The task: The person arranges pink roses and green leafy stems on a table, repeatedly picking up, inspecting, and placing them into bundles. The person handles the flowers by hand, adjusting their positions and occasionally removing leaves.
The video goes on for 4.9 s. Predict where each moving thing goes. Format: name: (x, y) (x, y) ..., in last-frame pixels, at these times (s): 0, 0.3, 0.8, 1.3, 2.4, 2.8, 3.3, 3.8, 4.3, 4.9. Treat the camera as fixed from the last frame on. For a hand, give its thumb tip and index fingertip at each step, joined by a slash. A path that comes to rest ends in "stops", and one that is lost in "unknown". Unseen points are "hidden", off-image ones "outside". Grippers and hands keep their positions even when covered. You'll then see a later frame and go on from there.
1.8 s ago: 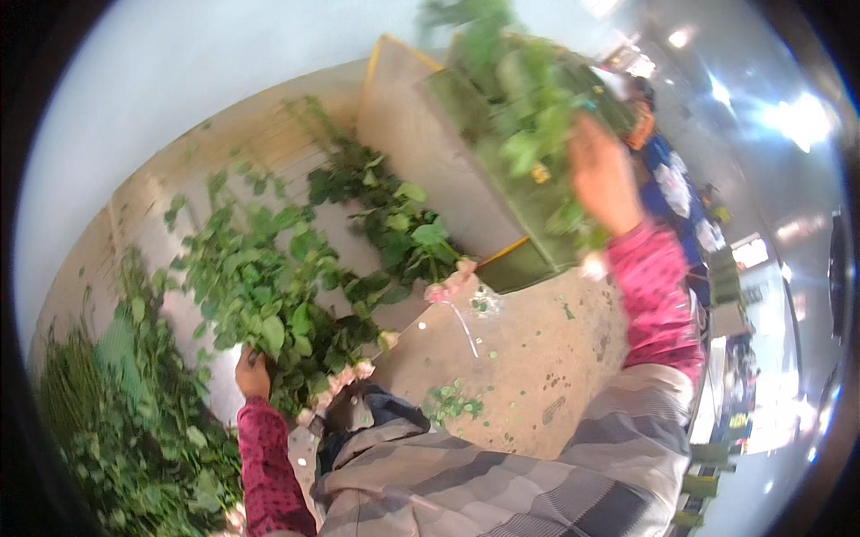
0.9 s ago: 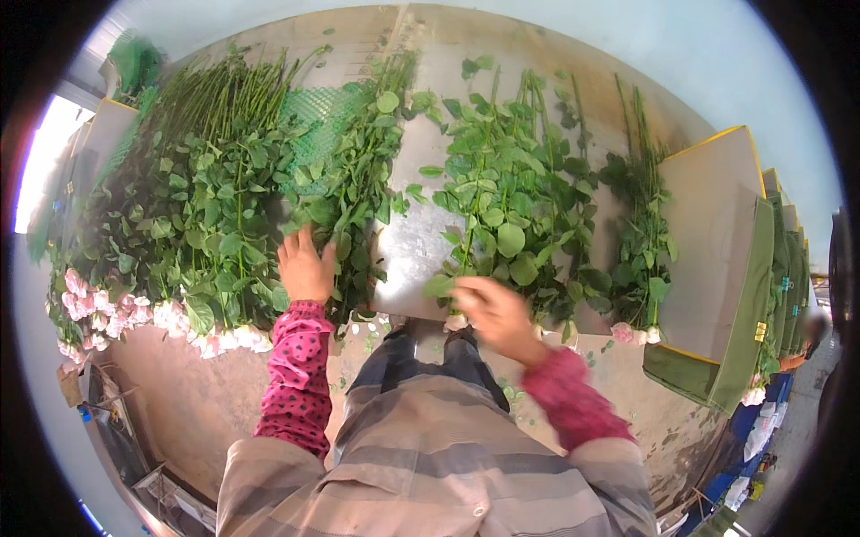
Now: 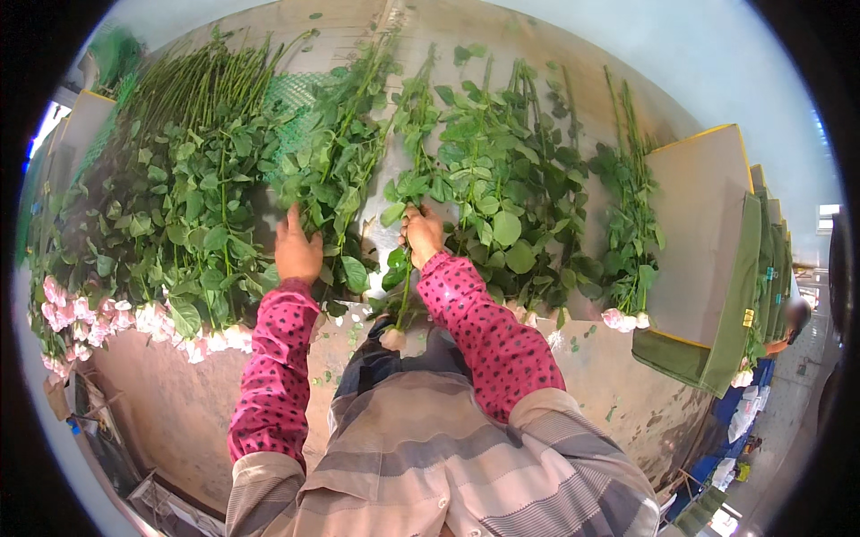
pale pink rose with leafy stem: (414, 181) (415, 182) (414, 192) (431, 184) (452, 164) (532, 159) (629, 200) (570, 204) (582, 205) (574, 192)
pink rose with leafy stem: hidden (346, 186) (374, 205) (394, 193) (398, 182) (441, 180) (447, 181) (440, 180) hidden hidden
large bunch of leafy pink roses: (504, 195) (504, 195) (504, 195) (504, 195) (504, 195) (504, 195) (504, 195) (504, 195) (504, 195) (484, 189)
left hand: (314, 232)/(299, 205) (354, 246)/(343, 227) (390, 237)/(384, 233) (394, 226)/(394, 224) (392, 235)/(397, 224) (418, 240)/(425, 227) (437, 240)/(434, 232) (440, 243)/(421, 229) (439, 246)/(419, 226) (438, 236)/(416, 213)
right hand: (409, 208)/(407, 206) (412, 204)/(407, 206) (416, 199)/(410, 197) (432, 190)/(426, 187) (450, 180)/(446, 177) (536, 152)/(529, 148) (629, 218)/(626, 210) (583, 230)/(579, 219) (587, 233)/(593, 226) (522, 226)/(544, 219)

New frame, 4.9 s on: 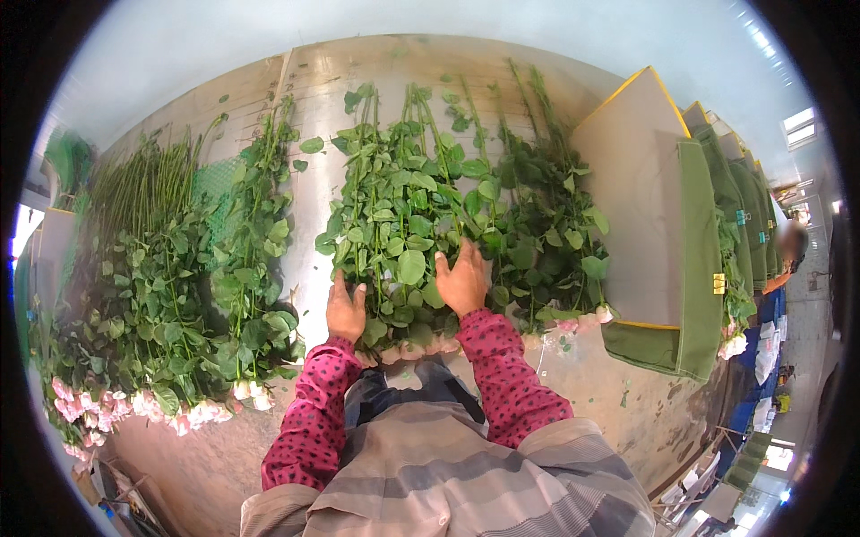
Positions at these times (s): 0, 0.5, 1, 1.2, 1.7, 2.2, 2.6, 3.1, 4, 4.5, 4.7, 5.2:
large bunch of leafy pink roses: (396, 228) (397, 220) (455, 219) (554, 237) (777, 335) (676, 237) (656, 233) (668, 221) hidden hidden hidden hidden
small bunch of leafy pink roses: (255, 248) (255, 248) (255, 248) (255, 248) (255, 248) (255, 248) (255, 248) (255, 248) (255, 248) (256, 242) (275, 241) (297, 248)
left hand: (364, 286)/(340, 268) (398, 286)/(399, 270) (397, 293)/(402, 288) (404, 299)/(408, 300) (439, 299)/(437, 297) (420, 371)/(417, 357) (384, 397)/(384, 391) (400, 390)/(393, 385) (365, 334)/(364, 328) (265, 306)/(241, 290) (293, 307)/(276, 284) (307, 302)/(290, 288)
right hand: (440, 255)/(465, 240) (387, 263)/(399, 255) (439, 270)/(430, 257) (538, 343)/(529, 313) (760, 356)/(758, 354) (676, 264)/(679, 260) (657, 263)/(660, 258) (656, 256)/(667, 245) (610, 380)/(605, 379) (397, 319)/(394, 313) (337, 297)/(338, 288) (341, 262)/(340, 262)

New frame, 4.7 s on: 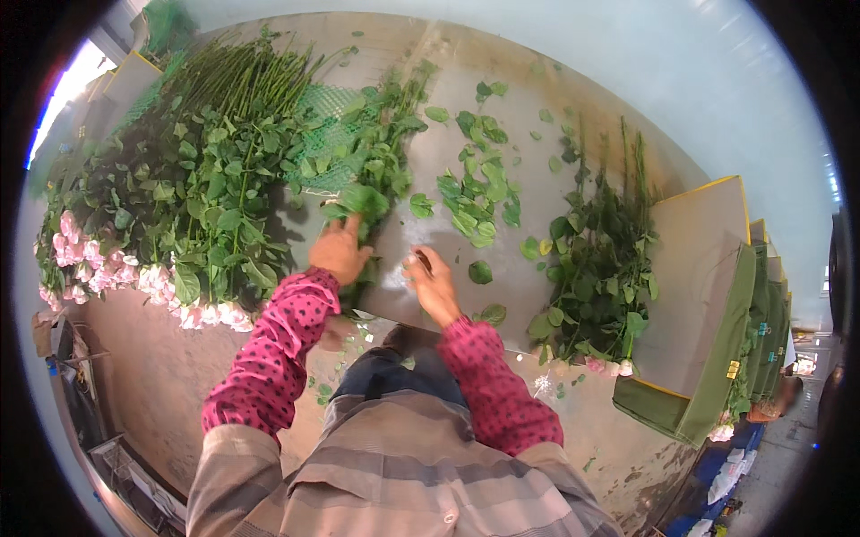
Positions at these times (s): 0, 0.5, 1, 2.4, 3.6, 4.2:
small bunch of leafy pink roses: (370, 181) (385, 196) (379, 221) (378, 192) stops
pink rose with leafy stem: hidden (419, 197) (486, 222) (534, 236) (573, 256) (579, 244)
pale pink rose with leafy stem: hidden hidden hidden (462, 202) (488, 223) (497, 220)
left hand: (363, 250)/(354, 221) (371, 251)/(359, 232) (343, 247)/(337, 227) (447, 251)/(454, 247) (468, 270)/(469, 261) (483, 276)/(480, 266)
right hand: (413, 257)/(413, 250) (424, 228)/(421, 228) (488, 238)/(482, 237) (520, 265)/(519, 264) (577, 284)/(576, 289) (574, 285)/(582, 278)

